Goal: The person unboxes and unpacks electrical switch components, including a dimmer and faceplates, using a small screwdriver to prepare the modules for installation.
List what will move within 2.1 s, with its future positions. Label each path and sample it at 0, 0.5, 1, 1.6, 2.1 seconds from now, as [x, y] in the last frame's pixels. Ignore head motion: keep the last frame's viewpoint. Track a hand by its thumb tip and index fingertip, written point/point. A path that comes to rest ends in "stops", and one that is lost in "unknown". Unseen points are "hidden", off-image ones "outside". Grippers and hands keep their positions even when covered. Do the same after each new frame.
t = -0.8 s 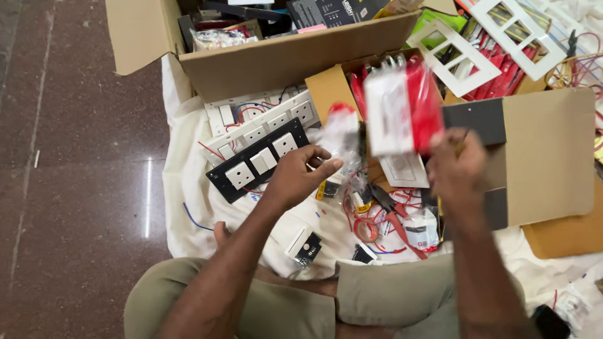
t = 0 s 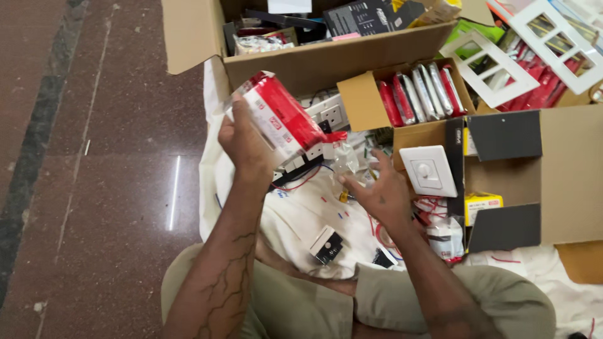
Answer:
red and white packaged faceplate: [278, 118] [234, 102] [260, 107] [382, 159] [428, 146]
clear plastic wrapper with red end: [349, 157] [312, 146] [196, 229] [196, 229] [208, 231]
small yellowish screwdriver: hidden hidden [303, 200] [370, 204] [432, 208]
left hand: [235, 98]/[247, 97] [180, 101]/[192, 105] [210, 99]/[217, 99] [326, 132]/[315, 123] [201, 240]/[195, 221]
right hand: [343, 180]/[373, 154] [304, 165]/[310, 168] [286, 212]/[289, 204] [396, 179]/[398, 180] [442, 165]/[438, 168]

